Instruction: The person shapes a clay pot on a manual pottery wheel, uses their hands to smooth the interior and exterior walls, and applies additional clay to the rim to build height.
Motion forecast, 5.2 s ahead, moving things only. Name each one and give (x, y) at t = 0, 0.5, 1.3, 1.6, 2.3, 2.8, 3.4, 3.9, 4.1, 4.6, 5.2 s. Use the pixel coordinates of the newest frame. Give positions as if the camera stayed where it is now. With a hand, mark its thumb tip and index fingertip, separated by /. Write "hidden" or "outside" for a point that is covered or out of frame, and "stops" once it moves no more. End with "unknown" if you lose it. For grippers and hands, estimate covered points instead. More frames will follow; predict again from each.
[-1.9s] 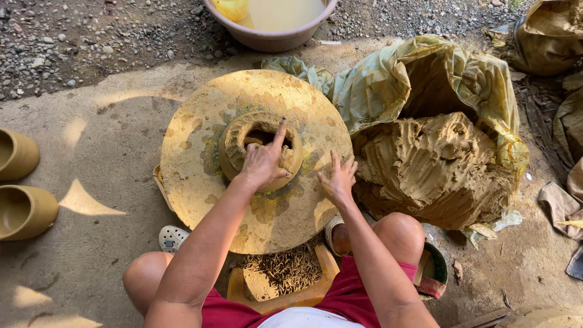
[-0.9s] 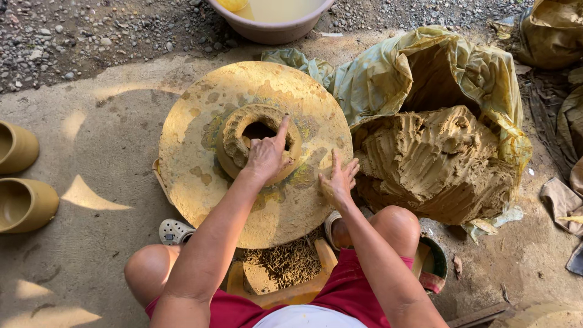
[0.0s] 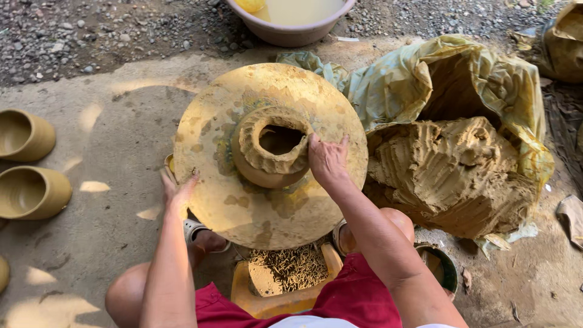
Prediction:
round wooden pottery wheel: (271, 156) (268, 152) (271, 153) (272, 152) (266, 153) (256, 144) (256, 146) (265, 145) (267, 149) (268, 153) (273, 154)
small lump of clay: hidden hidden hidden hidden hidden hidden hidden (403, 178) (412, 143) (290, 158) (290, 160)
left hand: (201, 173)/(159, 167) (242, 223)/(248, 225) (317, 266)/(310, 255) (318, 266)/(310, 255) (204, 197)/(185, 192) (200, 199)/(175, 202) (197, 195)/(174, 195) (202, 189)/(176, 189) (205, 191)/(180, 193) (208, 191)/(171, 192) (278, 157)/(287, 152)
right hand: (320, 146)/(318, 143) (315, 147)/(314, 144) (312, 150)/(310, 147) (310, 153)/(309, 150) (305, 174)/(301, 168) (337, 169)/(340, 162) (408, 148)/(417, 134) (404, 169)/(404, 164) (402, 149)/(406, 137) (309, 181)/(292, 157) (332, 162)/(332, 154)

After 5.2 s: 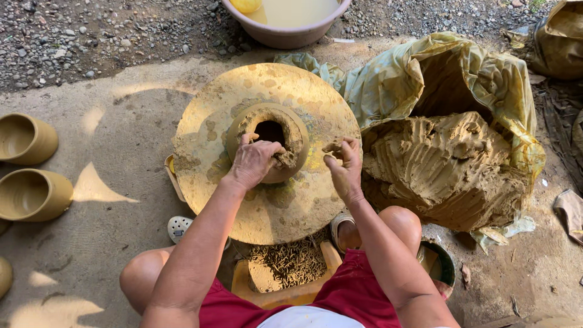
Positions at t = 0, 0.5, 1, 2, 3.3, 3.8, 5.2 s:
left hand: (273, 157)/(282, 151) (295, 162)/(287, 117) (279, 161)/(291, 123) (291, 149)/(288, 110) (285, 150)/(290, 121) (280, 133)/(291, 97) (268, 122)/(273, 87)
right hand: (326, 160)/(326, 153) (335, 153)/(337, 143) (323, 168)/(339, 150) (303, 149)/(306, 145) (398, 158)/(400, 144) (352, 188)/(348, 171) (319, 204)/(319, 189)

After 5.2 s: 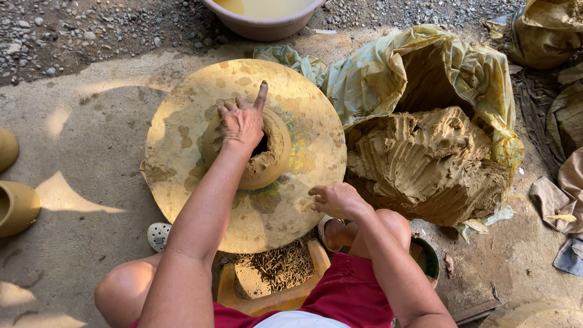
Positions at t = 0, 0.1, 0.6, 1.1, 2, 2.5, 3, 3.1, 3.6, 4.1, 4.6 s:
left hand: (256, 122)/(260, 85) (254, 116)/(263, 82) (254, 118)/(259, 82) (256, 118)/(259, 83) (265, 113)/(272, 78) (261, 110)/(279, 82) (258, 111)/(271, 81) (259, 109)/(275, 80) (258, 114)/(273, 81) (259, 117)/(262, 80) (256, 122)/(254, 83)
right hand: (312, 207)/(311, 191) (311, 197)/(313, 189) (307, 198)/(312, 182) (309, 202)/(312, 186) (314, 199)/(322, 185) (314, 202)/(318, 181) (311, 204)/(315, 184) (310, 202)/(315, 182) (309, 200)/(314, 183) (307, 203)/(310, 184) (303, 202)/(308, 180)

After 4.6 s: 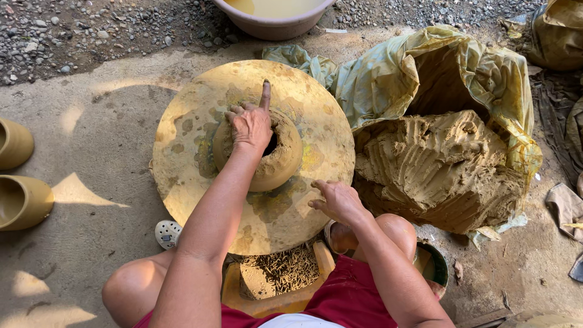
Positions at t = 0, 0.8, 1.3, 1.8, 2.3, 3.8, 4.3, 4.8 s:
round wooden pottery wheel: (253, 157) (252, 158) (263, 164) (261, 153) (256, 155) stops
left hand: (263, 122)/(261, 82) (244, 125)/(263, 83) (180, 167)/(172, 169) (184, 189)/(173, 203) (308, 257)/(306, 253) (309, 270)/(305, 257) (311, 272)/(304, 258) (312, 274)/(306, 259)
right hand: (308, 204)/(314, 182) (315, 188)/(322, 166) (285, 134)/(286, 124) (290, 135)/(291, 129) (292, 132)/(293, 126) (287, 146)/(290, 140) (274, 137)/(278, 128) (283, 141)/(282, 138)

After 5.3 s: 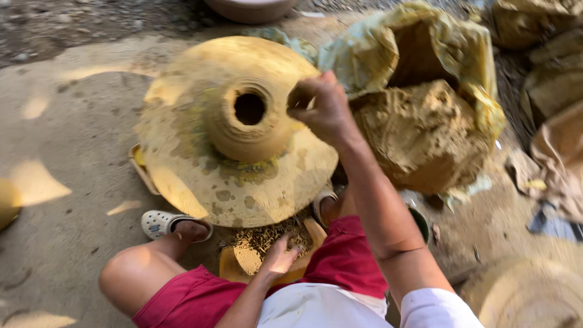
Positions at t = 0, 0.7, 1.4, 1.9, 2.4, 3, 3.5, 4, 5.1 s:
round wooden pottery wheel: (239, 132) (239, 132) (239, 132) (254, 147) (253, 143) (254, 145) (251, 142) (248, 140) (257, 143)
unfinished wet clay pot: (249, 120) (249, 120) (249, 120) (249, 120) (250, 132) (249, 130) (248, 131) (247, 130) (253, 133)
left hand: (301, 247)/(294, 234) (292, 249)/(286, 236) (295, 255)/(282, 240) (151, 163)/(137, 170) (287, 235)/(286, 236) (306, 251)/(300, 244) (313, 260)/(305, 252) (168, 172)/(138, 180) (315, 251)/(310, 241)
right hand: (289, 112)/(290, 103) (417, 226)/(411, 223) (372, 227)/(378, 230) (360, 158)/(353, 133) (264, 104)/(242, 75) (265, 105)/(258, 66) (262, 104)/(256, 66) (265, 104)/(260, 66) (259, 98)/(243, 66)

